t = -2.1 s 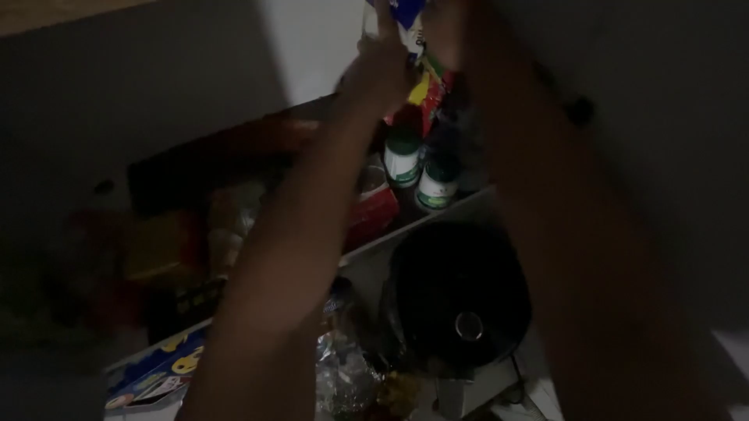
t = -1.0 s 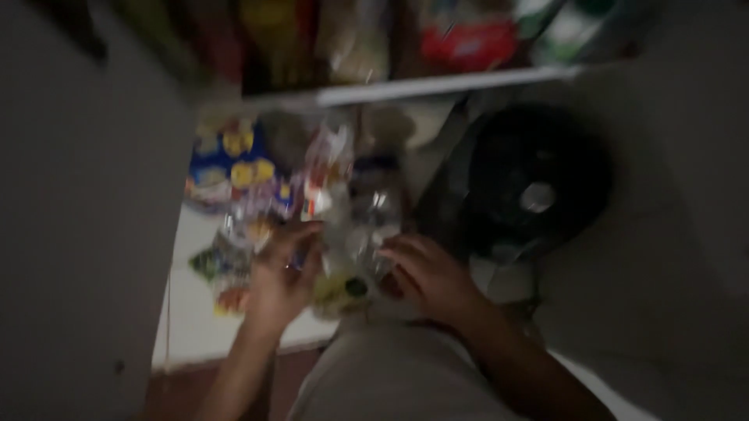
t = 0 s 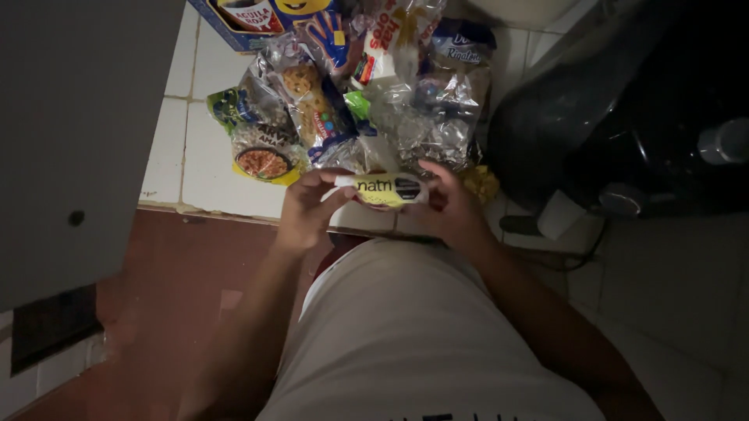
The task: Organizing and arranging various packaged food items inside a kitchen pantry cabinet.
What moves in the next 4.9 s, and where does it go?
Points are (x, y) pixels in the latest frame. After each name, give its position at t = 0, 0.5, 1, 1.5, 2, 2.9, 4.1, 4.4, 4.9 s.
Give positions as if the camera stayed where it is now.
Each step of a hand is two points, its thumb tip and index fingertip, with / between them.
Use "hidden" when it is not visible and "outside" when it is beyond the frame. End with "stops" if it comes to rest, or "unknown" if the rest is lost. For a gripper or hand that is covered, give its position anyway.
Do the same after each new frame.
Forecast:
white flour bag with red lettering: (389, 41) (389, 41) (389, 41) (389, 41) hidden hidden (402, 42) (411, 68) (404, 161)
left hand: (351, 193)/(350, 181) (354, 178)/(332, 142) (363, 188)/(361, 175) outside outside unknown
right hand: (412, 211)/(420, 167) (414, 210)/(418, 189) (423, 205)/(421, 192) unknown

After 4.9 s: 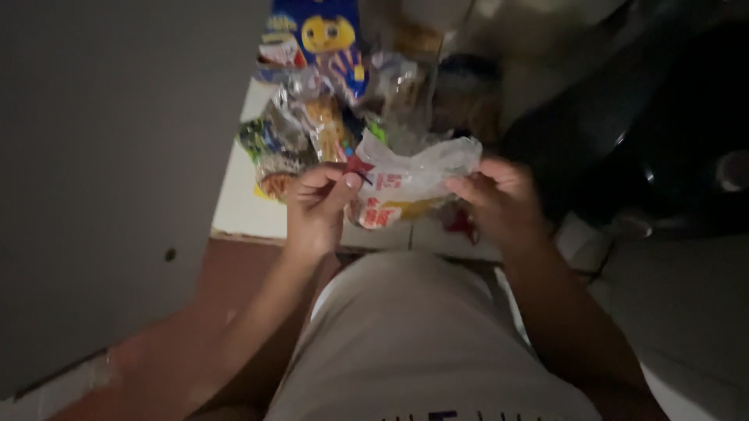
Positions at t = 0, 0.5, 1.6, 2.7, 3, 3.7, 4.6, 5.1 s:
white flour bag with red lettering: (407, 181) (387, 201) (390, 203) (377, 216) (385, 222) (389, 212) (469, 151) outside
left hand: (351, 177)/(353, 188) (357, 177)/(360, 184) (339, 183)/(339, 183) (362, 231)/(371, 199) (362, 223)/(366, 215) (381, 238)/(381, 205) (435, 174)/(386, 124) outside
right hand: (451, 182)/(453, 179) (428, 194)/(434, 195) (440, 187)/(445, 185) (412, 223)/(399, 201) (410, 224)/(405, 202) (408, 203)/(405, 199) (512, 148)/(515, 137) outside

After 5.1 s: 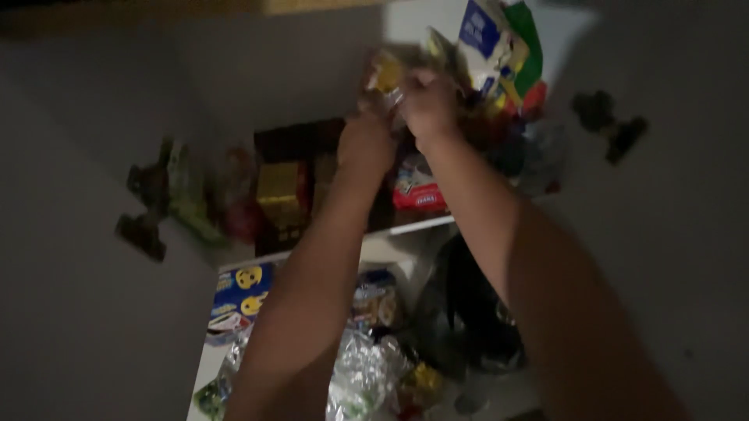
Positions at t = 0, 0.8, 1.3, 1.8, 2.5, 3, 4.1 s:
Doria rigatoni bag: (374, 299) (374, 299) (374, 299) (374, 299) (360, 321) (352, 324) (367, 377)
left hand: (400, 125)/(366, 93) (404, 127)/(388, 92) (368, 327)/(366, 302) outside outside (308, 406)/(286, 380) (306, 368)/(324, 391)
right hand: (405, 78)/(405, 75) (466, 122)/(455, 109) (429, 369)/(420, 346) (370, 382)/(371, 353) (362, 330)/(387, 314) (359, 340)/(377, 310) (405, 331)/(398, 355)

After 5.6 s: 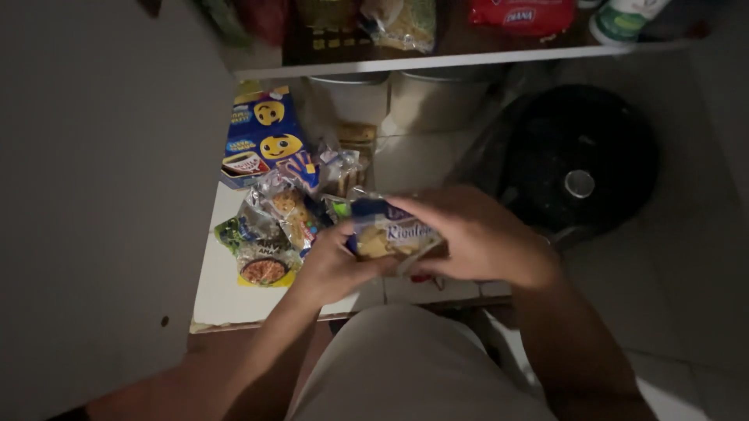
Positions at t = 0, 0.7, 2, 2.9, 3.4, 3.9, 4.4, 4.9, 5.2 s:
Doria rigatoni bag: (396, 232) (425, 197) (420, 233) (404, 260) (390, 225) (474, 177) (502, 159) outside outside
small blue Nutrivit pasta bag: (295, 218) (295, 218) (277, 212) (366, 281) (342, 252) (287, 197) (350, 209) (428, 134) (396, 102)
left hand: (396, 262)/(391, 222) (385, 240)/(353, 203) (291, 227)/(272, 208) (378, 289)/(372, 239) (344, 264)/(338, 239) (255, 219)/(246, 212) (308, 226)/(297, 194) (390, 142)/(384, 114) (363, 112)/(346, 79)
right hand: (413, 268)/(391, 193) (451, 220)/(459, 201) (441, 243)/(444, 225) (426, 254)/(403, 241) (408, 249)/(409, 239) (506, 212)/(501, 171) (550, 180)/(536, 131) outside outside

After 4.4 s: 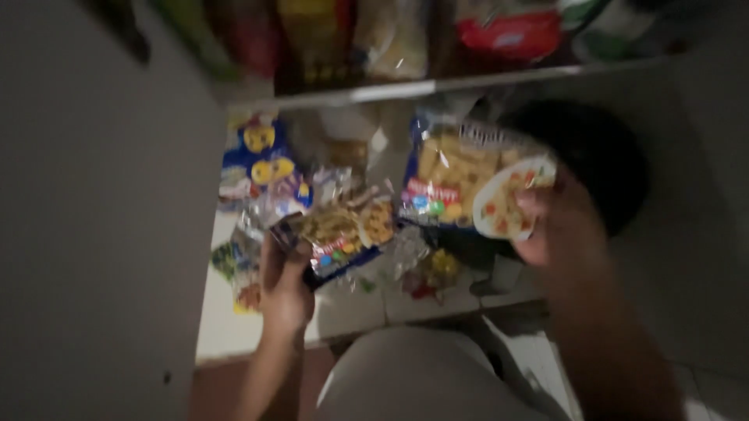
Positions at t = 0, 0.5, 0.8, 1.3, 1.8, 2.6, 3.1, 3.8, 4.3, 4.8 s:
Doria rigatoni bag: (477, 178) outside outside outside outside outside outside outside hidden hidden
small blue Nutrivit pasta bag: (342, 232) (413, 154) (378, 123) (363, 105) (372, 46) outside outside outside hidden hidden
clear bag of pale pasta: (390, 37) (390, 37) (390, 37) (390, 37) (390, 37) (390, 37) outside outside outside outside
left hand: (301, 251)/(289, 220) (371, 167)/(364, 141) (342, 141)/(325, 111) (327, 118)/(307, 89) (320, 46)/(296, 22) (410, 34)/(355, 7) (419, 24)/outside outside outside outside
right hand: (528, 194)/(512, 147) outside outside outside outside outside outside outside unknown

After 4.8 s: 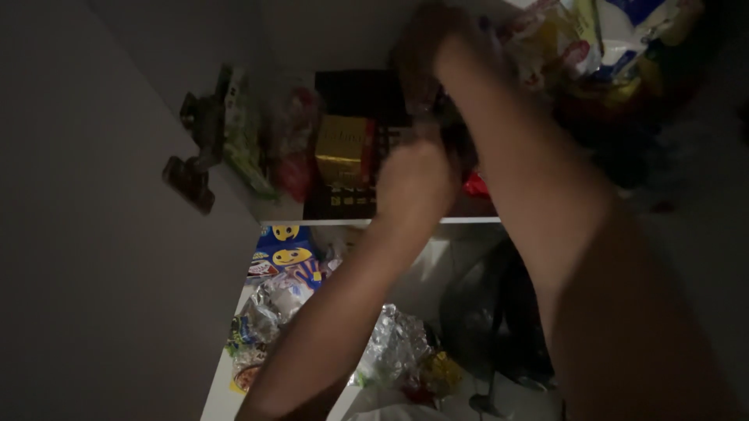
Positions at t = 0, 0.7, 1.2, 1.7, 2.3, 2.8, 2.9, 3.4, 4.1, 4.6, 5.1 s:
small blue Nutrivit pasta bag: hidden (473, 91) (499, 79) (513, 103) (513, 103) hidden hidden hidden hidden hidden hidden
clear bag of pale pasta: (441, 65) (439, 52) (455, 75) (459, 89) (471, 104) hidden hidden hidden hidden hidden hidden
bean bag with yellow edge: (247, 372) (247, 372) (247, 372) (247, 372) (247, 372) (247, 372) (247, 372) (247, 372) (247, 372) (264, 405) outside
clear bag with green label: (372, 367) (372, 367) (372, 367) (372, 367) (372, 367) (372, 367) (372, 367) (372, 367) (359, 366) (357, 368) (372, 370)
left hand: (439, 160)/(422, 128) (436, 41)/(410, 27) (442, 46)/(438, 47) (425, 58)/(427, 58) (464, 114)/(453, 85) (414, 356)/(421, 331) (379, 376)/(384, 358) outside/(316, 407) (246, 416)/(217, 405) (252, 395)/(245, 396) outside
right hand: outside (503, 81)/(505, 65) (520, 96)/(511, 48) (562, 139)/(577, 92) (539, 302)/(549, 270) (461, 393)/(458, 369) (450, 403)/(444, 380) (392, 392)/(404, 349) (355, 395)/(342, 371) (334, 414)/(332, 400) outside/(322, 410)

